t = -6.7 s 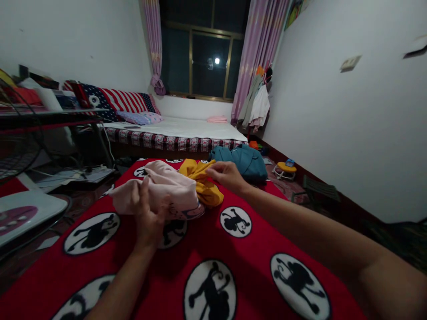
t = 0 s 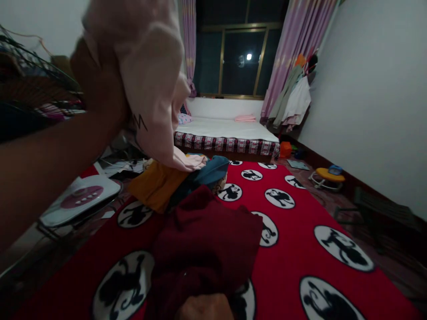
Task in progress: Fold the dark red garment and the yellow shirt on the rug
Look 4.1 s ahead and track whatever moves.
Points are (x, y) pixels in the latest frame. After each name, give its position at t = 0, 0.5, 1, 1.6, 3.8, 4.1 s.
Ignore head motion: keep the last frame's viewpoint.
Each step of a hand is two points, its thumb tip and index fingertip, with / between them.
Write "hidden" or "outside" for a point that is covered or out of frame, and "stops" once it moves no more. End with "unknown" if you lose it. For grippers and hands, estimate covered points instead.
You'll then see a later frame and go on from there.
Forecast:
dark red sweatshirt: hidden hidden (209, 247) (205, 259) stops
yellow shirt: (157, 185) (157, 185) (141, 200) (147, 203) (158, 156) (158, 187)
pale pink printed shirt: hidden (185, 169) (187, 170) (187, 167) (199, 141) (191, 153)

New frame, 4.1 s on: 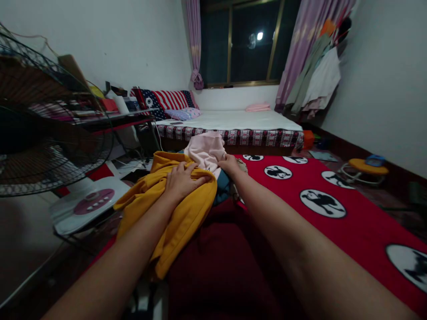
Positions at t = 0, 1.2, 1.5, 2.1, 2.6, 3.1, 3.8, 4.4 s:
dark red sweatshirt: (227, 267) (227, 267) (227, 267) (236, 292) (206, 230) (206, 239) (225, 247) (299, 244)
yellow shirt: (170, 203) (134, 271) outside stops
pale pink printed shirt: (206, 150) (217, 159) stops
right hand: (219, 166)/(218, 161) (259, 259)/(256, 236) (284, 272)/(282, 247) (306, 268)/(298, 255) (310, 266)/(299, 252) (292, 279)/(283, 267) unknown

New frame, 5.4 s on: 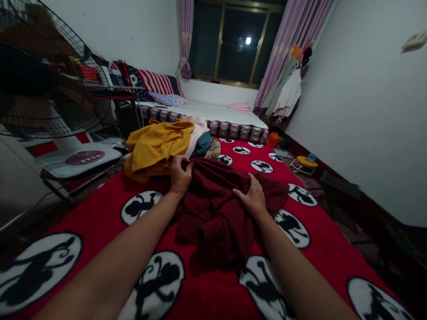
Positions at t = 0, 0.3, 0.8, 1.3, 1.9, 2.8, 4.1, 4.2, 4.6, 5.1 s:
dark red sweatshirt: (220, 204) (219, 204) (221, 210) (221, 214) (254, 189) (244, 197) (238, 213) (237, 214) (238, 213) (243, 231)
left hand: (193, 163)/(190, 163) (197, 165)/(195, 166) (206, 167)/(206, 176) (206, 168)/(207, 177) (238, 197)/(231, 179) (171, 159)/(178, 161) (157, 206)/(162, 211) (165, 205)/(175, 202) (175, 209)/(177, 196) unknown
right hand: (234, 189)/(247, 173) (228, 196)/(233, 176) (212, 177)/(216, 161) (209, 183)/(208, 182) (279, 181)/(280, 182) (298, 230)/(300, 236) unknown

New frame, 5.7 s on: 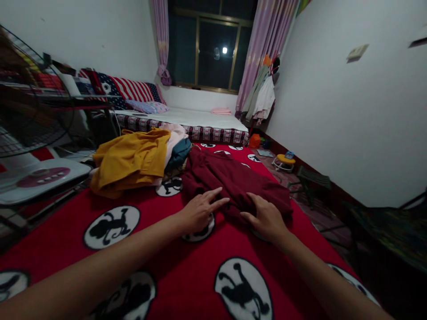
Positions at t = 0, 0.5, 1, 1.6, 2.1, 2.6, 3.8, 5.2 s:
dark red sweatshirt: (234, 180) (238, 190) (224, 183) (220, 174) (223, 209) (228, 197) (227, 199) (222, 205)
left hand: (210, 217)/(229, 200) (205, 169)/(215, 173) (165, 193)/(168, 187) (177, 179)/(180, 175) (138, 233)/(131, 235) (110, 184)/(119, 175) (207, 182)/(203, 177) (216, 186)/(214, 179)
right hand: (244, 212)/(244, 198) (152, 271)/(149, 240) (251, 221)/(240, 215) (273, 195)/(261, 188) (274, 246)/(264, 245) (212, 230)/(207, 217) (210, 236)/(206, 222) (260, 188)/(270, 192)

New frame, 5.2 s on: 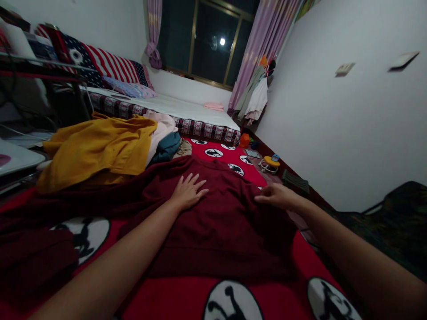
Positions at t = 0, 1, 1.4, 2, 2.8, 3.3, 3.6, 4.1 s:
dark red sweatshirt: (213, 213) (204, 220) (211, 204) (210, 201) (210, 201) (213, 194) (214, 194) (210, 200)
left hand: (208, 190)/(206, 181) (192, 166)/(194, 161) (198, 147)/(202, 147) (210, 171)/(208, 163) (173, 220)/(179, 207) (143, 211)/(163, 199) (146, 206)/(163, 199) (122, 190)/(131, 188)
right hand: (255, 196)/(265, 201) (225, 183)/(222, 177) (238, 164)/(235, 160) (235, 172)/(237, 167) (227, 195)/(227, 188) (188, 243)/(182, 224) (190, 241)/(184, 224) (194, 242)/(181, 228)

